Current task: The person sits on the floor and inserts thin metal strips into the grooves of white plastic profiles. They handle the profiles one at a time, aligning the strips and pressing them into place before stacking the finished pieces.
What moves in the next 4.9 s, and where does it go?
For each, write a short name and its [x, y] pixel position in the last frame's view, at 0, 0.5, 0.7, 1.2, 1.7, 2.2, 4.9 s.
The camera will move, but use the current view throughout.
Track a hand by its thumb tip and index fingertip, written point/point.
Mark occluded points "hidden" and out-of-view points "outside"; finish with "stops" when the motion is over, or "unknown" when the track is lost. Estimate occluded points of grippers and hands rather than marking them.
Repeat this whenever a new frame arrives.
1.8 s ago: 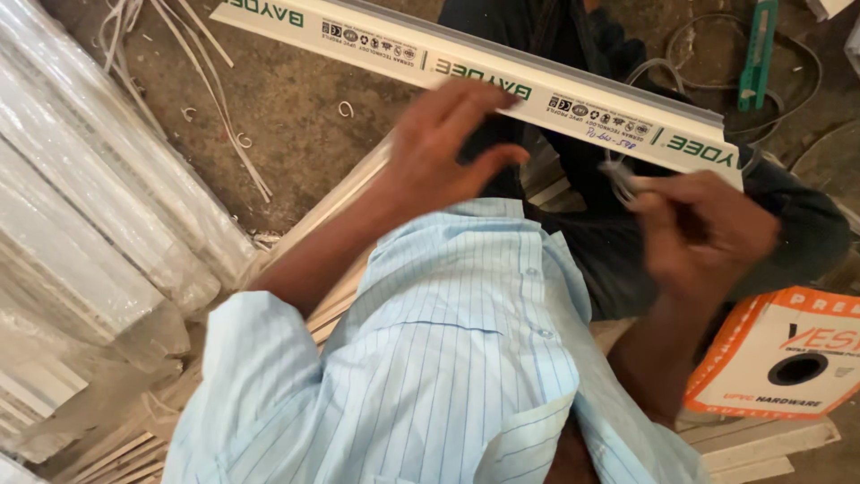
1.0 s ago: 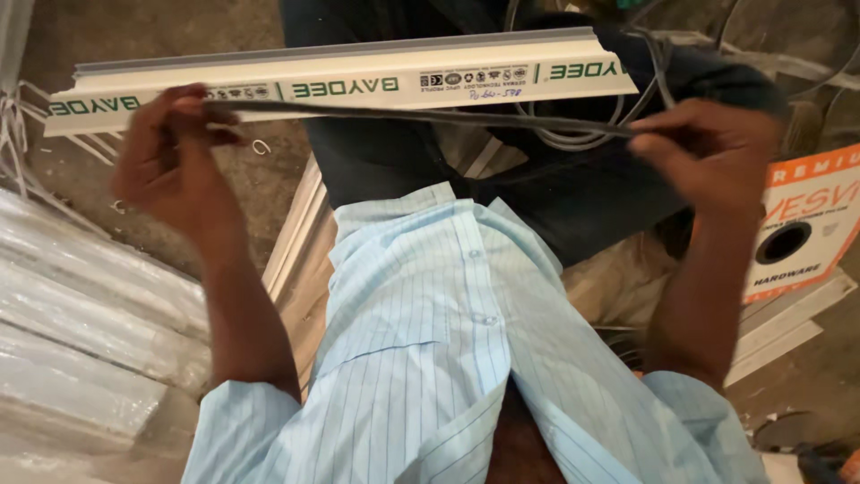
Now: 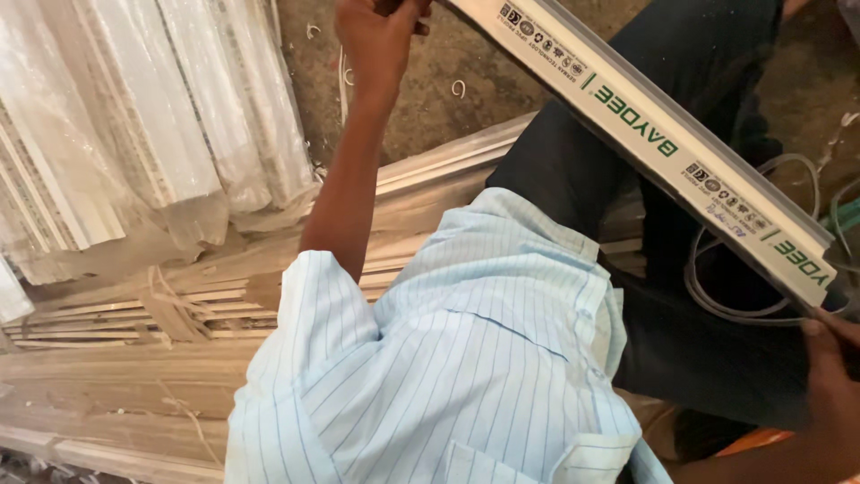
thin grey flexible sealing strip: [632, 161] [726, 266] [581, 175] [655, 259] [614, 175] [645, 176] [659, 190]
left hand: outside outside/[396, 4] [496, 123]/[495, 109] [634, 254]/[651, 246] [518, 56]/[517, 46] outside unknown
right hand: [812, 343]/[816, 330] [767, 307]/[777, 298] [712, 310]/[747, 278] [626, 274]/[679, 246] [690, 276]/[701, 269] [788, 319]/[802, 318] [788, 308]/[794, 312]

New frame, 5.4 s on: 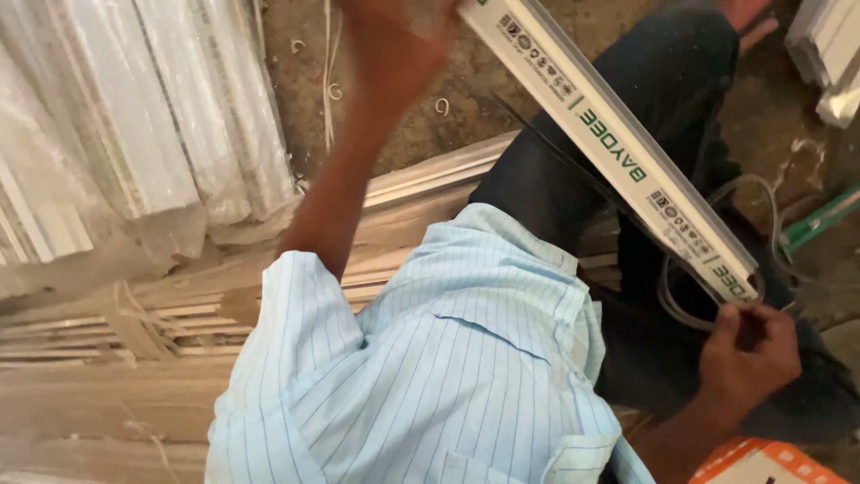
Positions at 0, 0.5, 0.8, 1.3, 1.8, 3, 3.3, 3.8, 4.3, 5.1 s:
white plastic profile with green lettering: [591, 121] [568, 111] [586, 137] [452, 54] [437, 55] stops
thin grey flexible sealing strip: [625, 212] [700, 298] [713, 277] [687, 256] [645, 235] [705, 266] [714, 256] [729, 263] [695, 287] [695, 261]
left hand: [488, 29]/outside [611, 201]/[665, 176] [586, 172]/[604, 116] [481, 62]/[481, 15] [492, 57]/[493, 27] [660, 305]/[673, 303] [671, 310]/[689, 316] [681, 301]/[706, 308] [690, 331]/[718, 329] [711, 236]/[734, 220]
right hand: [731, 313]/[737, 315] [819, 356]/[823, 358] [820, 373]/[821, 378] [795, 359]/[800, 366] [707, 306]/[714, 301] [694, 302]/[682, 274] [712, 303]/[703, 285] [730, 296]/[740, 288] [704, 311]/[712, 256] [672, 280]/[667, 274]

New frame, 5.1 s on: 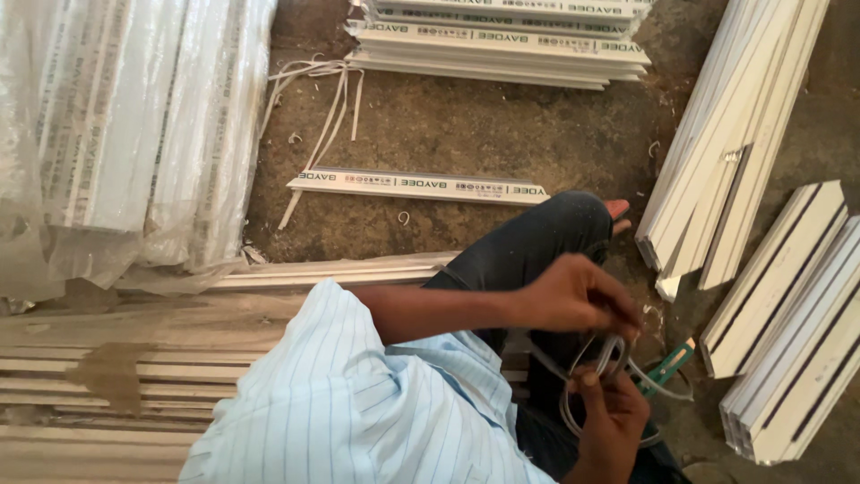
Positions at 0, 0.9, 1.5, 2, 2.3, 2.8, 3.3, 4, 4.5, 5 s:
thin grey flexible sealing strip: [607, 355] [584, 285] [550, 263] [510, 285] [507, 288] [516, 282] [539, 280] [667, 408] [671, 396] [659, 382]
right hand: [588, 374]/[583, 371] [610, 373]/[615, 356] [629, 410]/[641, 399] [610, 424]/[627, 415] [614, 428]/[630, 420] [617, 422]/[631, 419] [639, 422]/[647, 415] [705, 467]/outside [669, 428]/[689, 465] [641, 414]/[654, 442]

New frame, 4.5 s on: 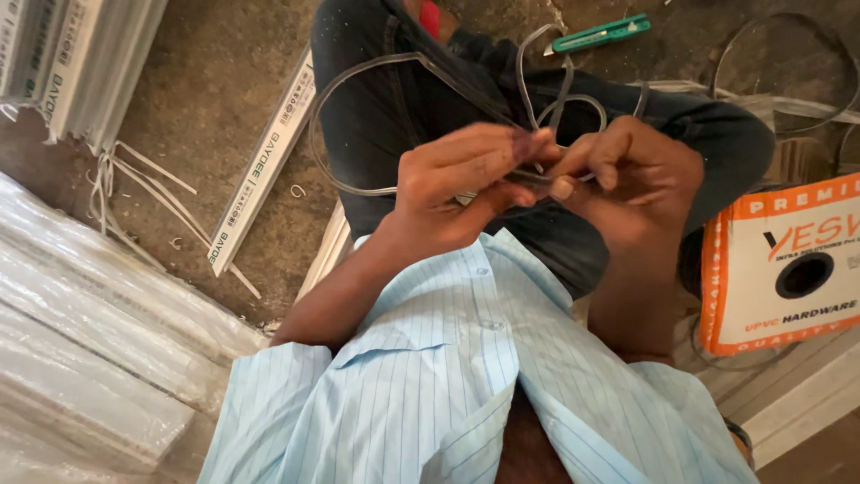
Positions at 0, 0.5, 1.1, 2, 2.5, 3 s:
thin grey flexible sealing strip: [517, 155] [508, 144] [434, 125] [409, 101] [407, 99] [396, 110]
left hand: [528, 193]/[540, 152] [508, 192]/[523, 178] [504, 170]/[514, 156] [485, 161]/[508, 142] [503, 163]/[519, 148] [517, 209]/[526, 202]
right hand: [555, 178]/[604, 191] [540, 179]/[569, 196] [539, 160]/[558, 176] [528, 160]/[540, 177] [533, 158]/[545, 153] [536, 165]/[560, 132]

